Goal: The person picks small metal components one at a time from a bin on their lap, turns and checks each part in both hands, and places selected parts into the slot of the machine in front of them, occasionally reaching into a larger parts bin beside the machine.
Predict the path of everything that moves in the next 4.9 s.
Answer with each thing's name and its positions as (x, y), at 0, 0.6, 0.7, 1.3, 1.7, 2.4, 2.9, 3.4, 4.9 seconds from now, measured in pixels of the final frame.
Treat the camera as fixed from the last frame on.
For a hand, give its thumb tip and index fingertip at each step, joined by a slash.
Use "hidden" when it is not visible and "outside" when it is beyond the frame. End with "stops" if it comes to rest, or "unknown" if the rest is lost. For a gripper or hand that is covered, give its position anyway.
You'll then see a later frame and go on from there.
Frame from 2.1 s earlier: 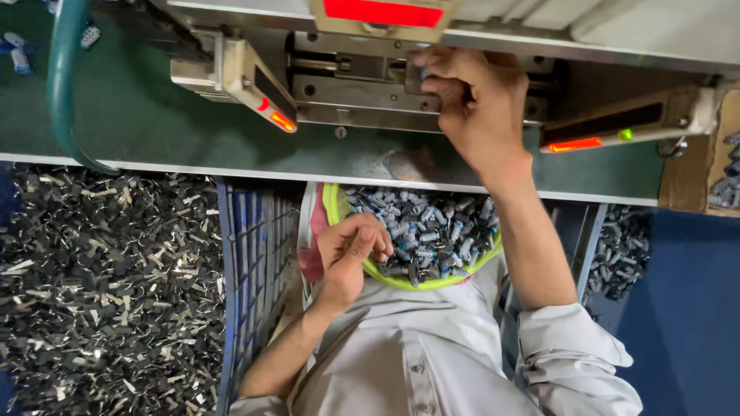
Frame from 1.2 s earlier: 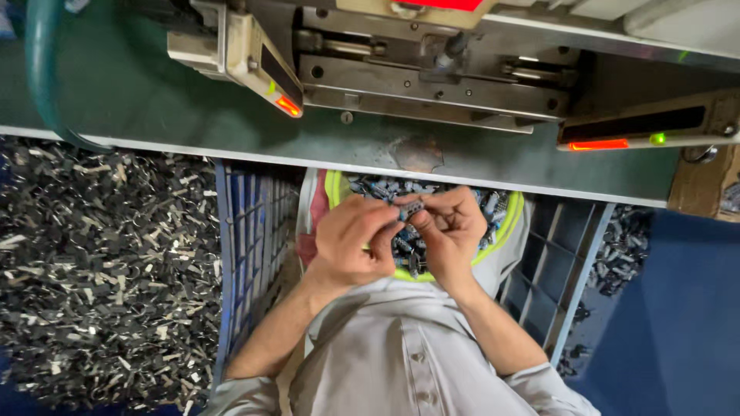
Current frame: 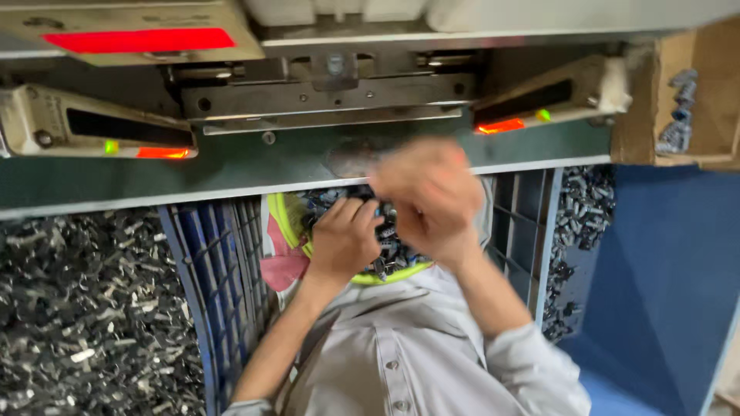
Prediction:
small grey and blue component: hidden (389, 220) (389, 228) (374, 62) (356, 51) (356, 51) hidden hidden hidden
small grey and blue component: hidden hidden hidden (345, 234) (355, 221) (370, 202) (343, 52) (337, 58) hidden
left hand: (377, 217)/(376, 205) (379, 230)/(373, 215) (359, 246)/(364, 230) (344, 235)/(344, 226) (304, 253)/(320, 256) (318, 262)/(323, 245) (355, 236)/(355, 232) (426, 190)/(419, 179) (241, 321)/(245, 310)
right hand: (401, 182)/(380, 182) (396, 223)/(404, 208) (390, 228)/(402, 214) (404, 93)/(393, 81) (372, 165)/(375, 142) (369, 207)/(382, 193) (379, 52)/(359, 45) (450, 181)/(444, 182) (391, 202)/(407, 187)

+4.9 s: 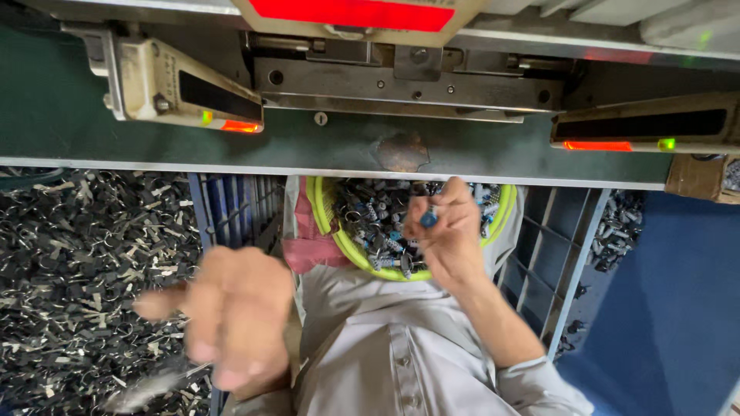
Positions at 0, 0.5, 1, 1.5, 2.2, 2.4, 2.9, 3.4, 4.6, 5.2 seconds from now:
small grey and blue component: (428, 218) (410, 52) (378, 50) (375, 53) (372, 58) (371, 59) hidden hidden hidden hidden
small grey and blue component: hidden hidden hidden hidden (414, 258) (401, 263) (400, 223) (427, 215) hidden hidden
small grey and blue component: hidden hidden hidden hidden hidden hidden hidden hidden (419, 240) (425, 215)
left hand: (278, 318)/(281, 307) (426, 239)/(425, 229) (409, 236)/(427, 217) (402, 239)/(405, 225) (409, 250)/(408, 242) (399, 254)/(404, 254) (395, 245)/(392, 189) (453, 370)/outside (404, 243)/(400, 227) (389, 273)/(396, 267)
right hand: (427, 209)/(443, 196) (447, 57)/(440, 50) (426, 94)/(416, 38) (414, 92)/(403, 59) outside outside (412, 243)/(412, 224) (432, 211)/(439, 206) (436, 234)/(446, 232) (422, 219)/(426, 202)

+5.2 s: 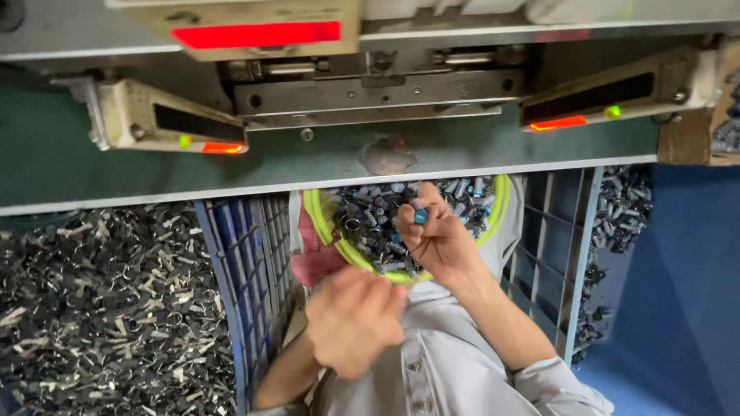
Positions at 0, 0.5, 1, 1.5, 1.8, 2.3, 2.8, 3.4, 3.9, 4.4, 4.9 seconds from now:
small grey and blue component: (421, 215) (433, 139) (383, 62) (371, 55) (371, 55) hidden hidden hidden hidden hidden hidden
small grey and blue component: hidden hidden hidden (393, 234) (419, 210) (512, 23) (390, 51) (389, 56) (389, 56) hidden hidden
small grey and blue component: hidden hidden hidden hidden hidden hidden hidden (390, 226) (407, 220) (386, 48) (391, 56)
small grey and blue component: hidden hidden hidden hidden hidden hidden hidden hidden hidden (345, 263) (382, 226)
left hand: (389, 274)/(394, 266) (324, 287)/(352, 285) (351, 265)/(359, 267) (382, 250)/(373, 237) (392, 240)/(386, 231) (294, 265)/(333, 257) (372, 241)/(366, 232) (383, 238)/(376, 216) (374, 257)/(382, 240) (341, 261)/(342, 258) (347, 253)/(356, 260)
right hand: (421, 220)/(423, 203) (448, 141)/(446, 138) (408, 69)/(387, 50) (409, 225)/(411, 228) (420, 203)/(444, 196) (490, 39)/(486, 20) (403, 47)/(402, 51) (406, 230)/(401, 220) (407, 227)/(420, 208) (421, 65)/(409, 67) (396, 236)/(403, 213)

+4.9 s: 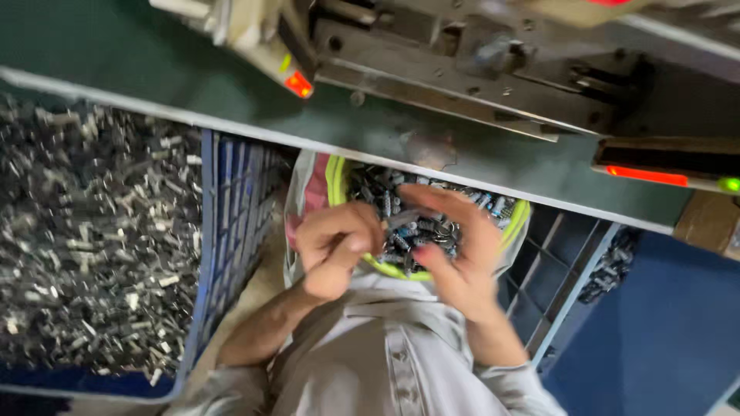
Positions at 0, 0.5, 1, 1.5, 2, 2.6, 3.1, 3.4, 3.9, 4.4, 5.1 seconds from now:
small grey and blue component: (399, 220) (428, 222) (498, 77) (475, 54) (475, 54) (475, 54) hidden hidden hidden hidden hidden
small grey and blue component: hidden hidden hidden hidden hidden (417, 231) (415, 246) (437, 221) hidden hidden hidden
small grey and blue component: hidden hidden hidden hidden hidden hidden hidden hidden (402, 244) (404, 233) (493, 198)
left hand: (365, 238)/(369, 248) (398, 223)/(407, 221) (373, 240)/(371, 234) (409, 217)/(418, 203) (412, 223)/(422, 211) (399, 235)/(403, 231) (402, 271)/(412, 262) (364, 266)/(368, 257) (391, 258)/(386, 258) (395, 258)/(380, 243) (274, 303)/(273, 285)
right hand: (422, 238)/(434, 216) (426, 222)/(449, 212) (516, 110)/(512, 84) (517, 125)/(509, 121) (454, 230)/(449, 228) (426, 240)/(429, 229) (411, 244)/(424, 231) (431, 233)/(443, 207) (416, 239)/(427, 212) (409, 242)/(418, 219) (497, 186)/(533, 193)

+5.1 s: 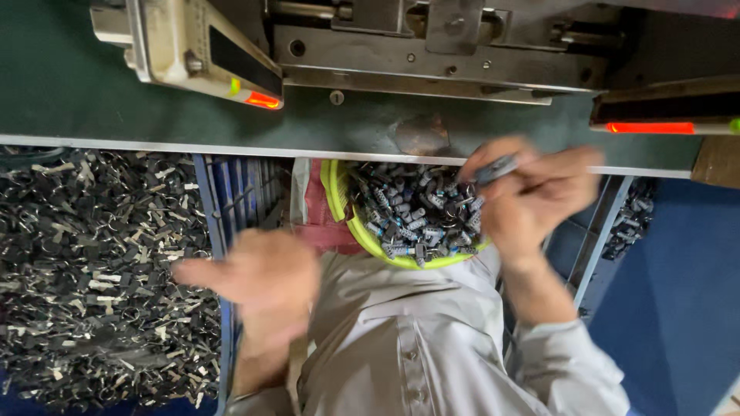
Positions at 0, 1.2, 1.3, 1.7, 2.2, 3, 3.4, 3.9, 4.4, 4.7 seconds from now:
small grey and blue component: (495, 170) (407, 30) (407, 30) hidden hidden hidden hidden hidden hidden hidden
small grey and blue component: hidden hidden hidden hidden (457, 226) (522, 149) (442, 22) stops
small grey and blue component: hidden hidden hidden hidden hidden hidden hidden (421, 222) (416, 216) (426, 207)
left hand: (285, 317)/(281, 300) (364, 229)/(377, 203) (361, 229)/(377, 206) (395, 218)/(411, 206) (431, 234)/(445, 227) (117, 292)/(104, 278) (420, 248)/(422, 240) (411, 250)/(430, 237) (388, 227)/(412, 210) (417, 227)/(414, 215)
right hand: (495, 158)/(534, 159) (452, 206)/(445, 199) (458, 205)/(456, 197) (449, 229)/(444, 213) (450, 229)/(471, 212) (521, 152)/(561, 126) (454, 41)/(456, 25) (440, 217)/(434, 208) (432, 215)/(440, 210) (435, 207)/(456, 197)

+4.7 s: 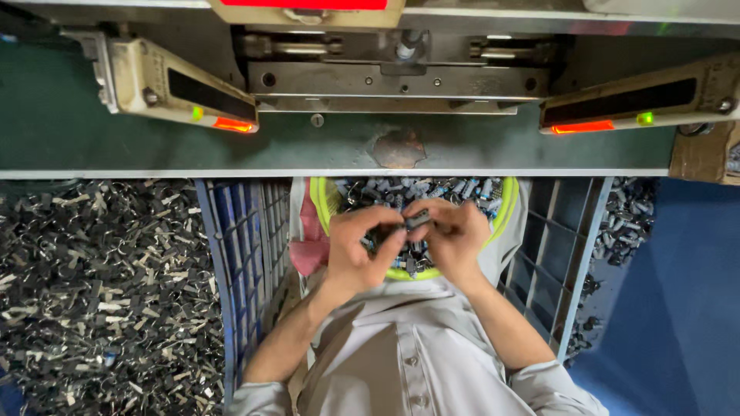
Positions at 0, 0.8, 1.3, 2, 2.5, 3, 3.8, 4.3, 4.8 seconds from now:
small grey and blue component: (416, 218) (404, 52) (400, 59) hidden hidden hidden hidden hidden hidden
small grey and blue component: hidden hidden (382, 228) (444, 116) (393, 59) (390, 55) (384, 48) hidden hidden
left hand: (401, 236)/(397, 225) (370, 246)/(376, 243) (379, 230)/(379, 218) (291, 269)/(309, 263) outside outside outside (94, 112)/(104, 134) (241, 255)/(271, 240)
right hand: (424, 218)/(442, 207) (430, 64)/(415, 50) (407, 229)/(407, 222) (445, 121)/(439, 118) (428, 93)/(405, 58) (436, 222)/(431, 218) (418, 226)/(413, 224) (413, 231)/(406, 226) (385, 230)/(378, 217)

